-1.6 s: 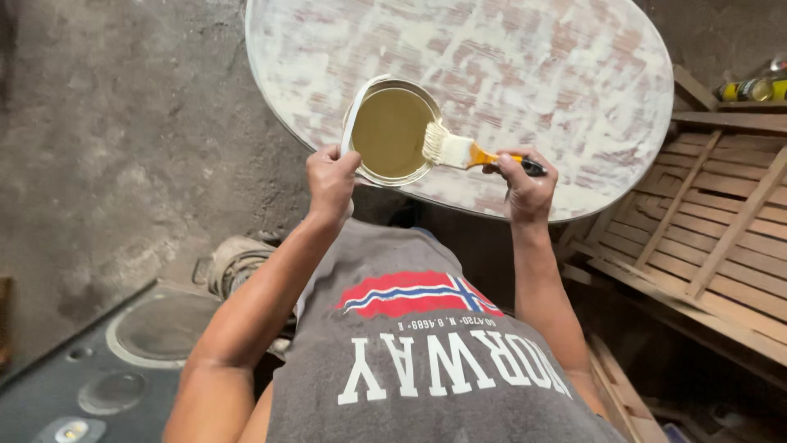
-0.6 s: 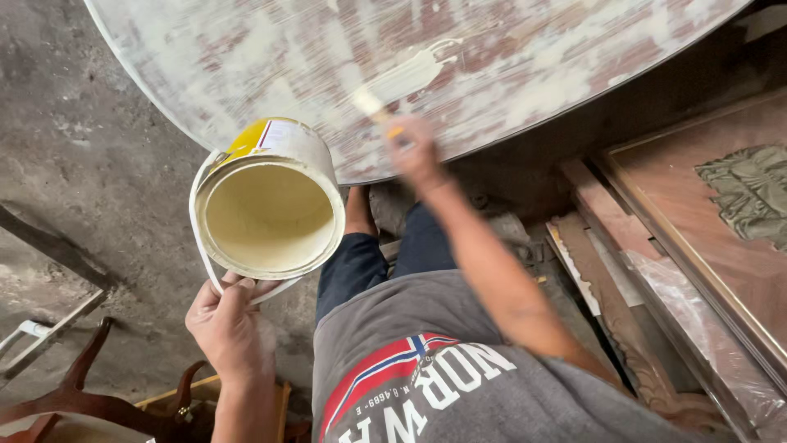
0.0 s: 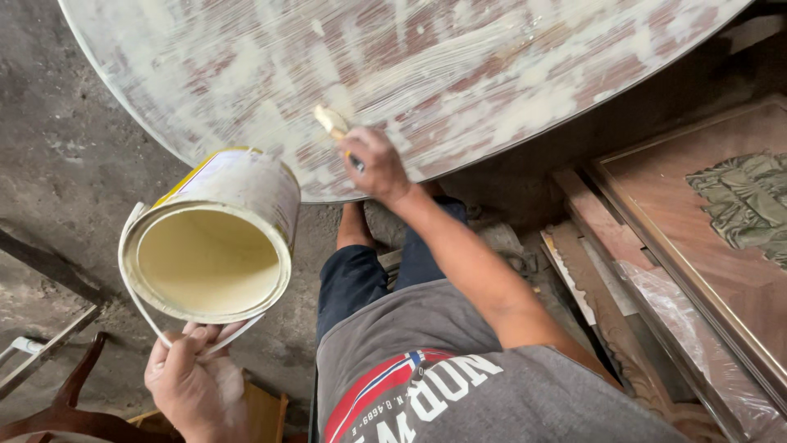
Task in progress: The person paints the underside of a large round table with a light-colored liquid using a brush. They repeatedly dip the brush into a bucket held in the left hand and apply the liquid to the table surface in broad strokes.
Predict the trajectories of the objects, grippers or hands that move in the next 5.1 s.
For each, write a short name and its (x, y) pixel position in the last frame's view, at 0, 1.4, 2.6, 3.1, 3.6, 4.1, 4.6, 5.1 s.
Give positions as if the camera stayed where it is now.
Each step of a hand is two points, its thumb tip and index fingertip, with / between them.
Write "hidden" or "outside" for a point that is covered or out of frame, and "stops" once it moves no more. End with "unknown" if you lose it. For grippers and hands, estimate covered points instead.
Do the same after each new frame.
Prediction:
yellow and white paint can: (215, 236) (207, 211) (221, 245) (194, 255) (171, 282) (173, 280) (186, 273) (265, 279)
paintbrush with orange and black handle: (341, 135) (332, 170) (571, 66) (373, 107) (260, 140) outside (265, 119) (480, 95)
left hand: (193, 334)/(193, 338) (182, 316)/(180, 321) (198, 342)/(192, 356) (188, 342)/(187, 345) (178, 357)/(176, 359) (178, 357)/(177, 355) (195, 357)/(194, 359) (287, 364)/(287, 381)
right hand: (355, 149)/(353, 142) (344, 189)/(341, 176) (552, 70)/(552, 64) (383, 119)/(383, 109) (276, 154)/(273, 149) outside (288, 122)/(283, 114) (494, 109)/(498, 100)

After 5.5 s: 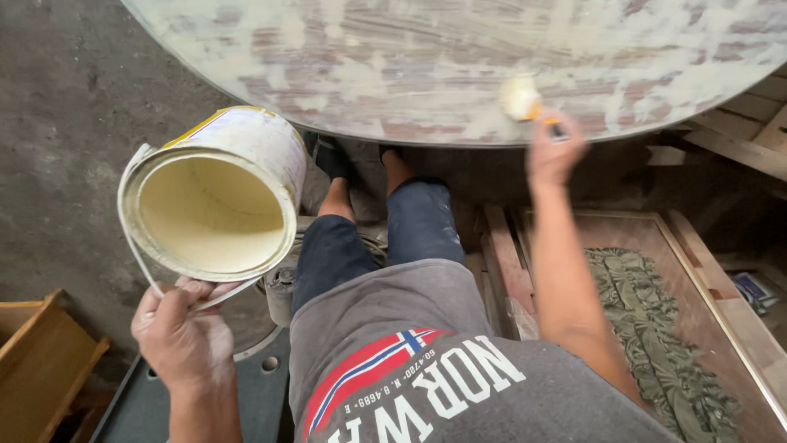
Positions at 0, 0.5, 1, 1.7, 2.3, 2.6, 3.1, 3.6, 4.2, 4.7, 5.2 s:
yellow and white paint can: (215, 194) (171, 219) (152, 211) (206, 267) (312, 294) (368, 282) (544, 238) (586, 216) (569, 220) (580, 235) (562, 236)
paintbrush with orange and black handle: (534, 111) (274, 133) (476, 146) (569, 402) (344, 264) (394, 304) (707, 271) (691, 121) (656, 111) (502, 151) (661, 138)
left hand: (186, 289)/(185, 292) (145, 303)/(145, 308) (121, 296)/(122, 302) (168, 314)/(177, 310) (276, 317)/(280, 319) (327, 302)/(327, 308) (479, 274)/(476, 286) (522, 290)/(525, 293) (518, 302)/(527, 305) (535, 320)/(541, 329) (518, 322)/(525, 324)
right hand: (536, 119)/(539, 114) (285, 150)/(285, 141) (466, 160)/(469, 160) (573, 411)/(583, 406) (346, 267)/(344, 260) (397, 315)/(399, 302) (761, 287)/(746, 268) (692, 126)/(694, 118) (655, 115)/(658, 108) (505, 163)/(510, 150) (643, 147)/(644, 144)

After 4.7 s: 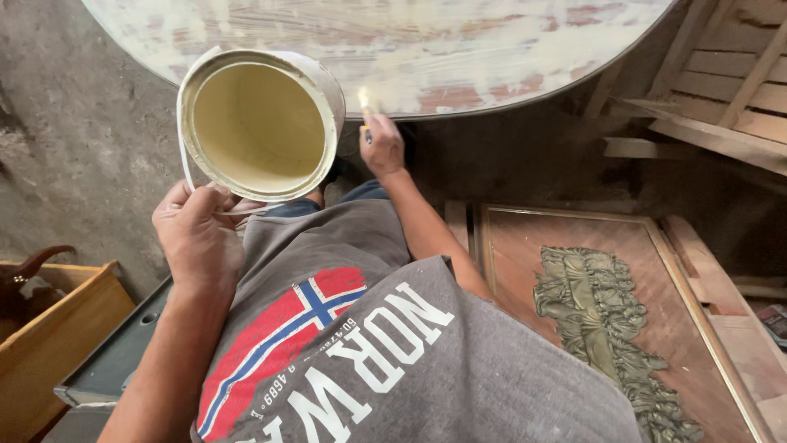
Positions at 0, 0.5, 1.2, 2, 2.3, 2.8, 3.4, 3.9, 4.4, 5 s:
yellow and white paint can: (262, 126) (261, 131) (268, 137) (317, 110) (314, 100) (310, 79) (318, 66) (283, 71) (226, 91) (108, 121)
paintbrush with orange and black handle: (366, 116) (526, 101) (526, 113) (617, 70) (438, 51) (655, 38) (608, 22) (357, 30) (588, 46) (266, 66)
left hand: (218, 188)/(216, 192) (219, 195)/(217, 193) (230, 198)/(228, 198) (267, 164)/(269, 164) (264, 157)/(267, 152) (261, 140)/(265, 137) (266, 126)/(270, 126) (233, 134)/(235, 135) (177, 162)/(167, 165) (60, 186)/(45, 193)
right hand: (372, 126)/(374, 115) (511, 112)/(513, 109) (523, 118)/(525, 111) (606, 74)/(605, 74) (433, 71)/(434, 61) (634, 41)/(633, 37) (604, 33)/(607, 24) (375, 41)/(377, 29) (567, 56)/(570, 53) (253, 88)/(254, 80)

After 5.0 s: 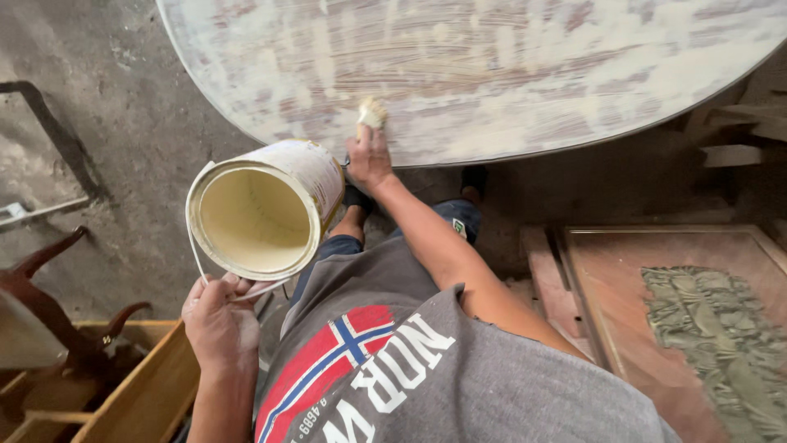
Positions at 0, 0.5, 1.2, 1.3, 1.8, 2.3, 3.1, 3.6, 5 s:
yellow and white paint can: (264, 210) (166, 223) (209, 246) (214, 246) (228, 242) (178, 267) (30, 274) outside outside
paintbrush with orange and black handle: (365, 127) (514, 116) (506, 140) (497, 149) (410, 165) (442, 165) (386, 243) (276, 145) outside
left hand: (228, 280)/(218, 289) (137, 282)/(135, 287) (179, 308)/(169, 317) (182, 306)/(173, 316) (195, 300)/(191, 306) (156, 318)/(152, 322) (22, 312)/(20, 317) outside outside
right hand: (354, 149)/(354, 142) (497, 120)/(500, 116) (494, 145)/(497, 143) (485, 151)/(487, 151) (413, 170)/(417, 166) (447, 169)/(450, 164) (391, 237)/(393, 234) (279, 142)/(286, 142) outside

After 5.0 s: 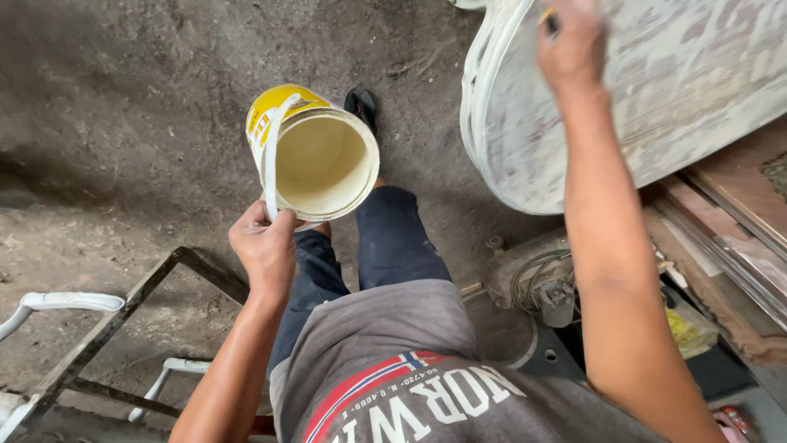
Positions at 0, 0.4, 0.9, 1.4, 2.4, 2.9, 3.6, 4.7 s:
yellow and white paint can: (315, 154) (340, 130) outside outside outside hidden hidden hidden
paintbrush with orange and black handle: (548, 18) (524, 181) (580, 86) (480, 72) (522, 52) (573, 130) (391, 82) outside
left hand: (286, 209)/(292, 211) (294, 198)/(299, 198) (240, 64)/(255, 65) outside outside unknown
right hand: (545, 34)/(542, 21) (517, 212)/(519, 193) (558, 125)/(571, 98) (437, 84)/(447, 83) (497, 68)/(511, 61) (568, 122)/(567, 128) (433, 97)/(416, 106) outside

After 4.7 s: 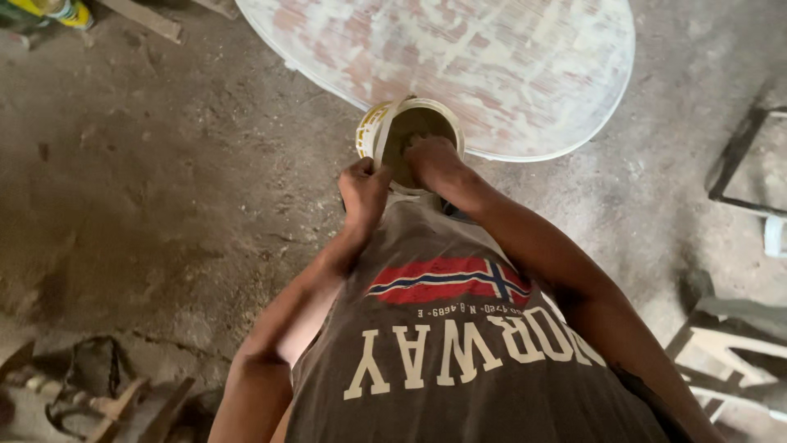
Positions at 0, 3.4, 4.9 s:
yellow and white paint can: (409, 141) (353, 4) outside
paintbrush with orange and black handle: (416, 141) (507, 153) (500, 157)
left hand: (384, 168)/(384, 177) (312, 4)/(313, 6) outside
right hand: (413, 163)/(408, 157) (516, 150)/(510, 149) (515, 173)/(498, 168)

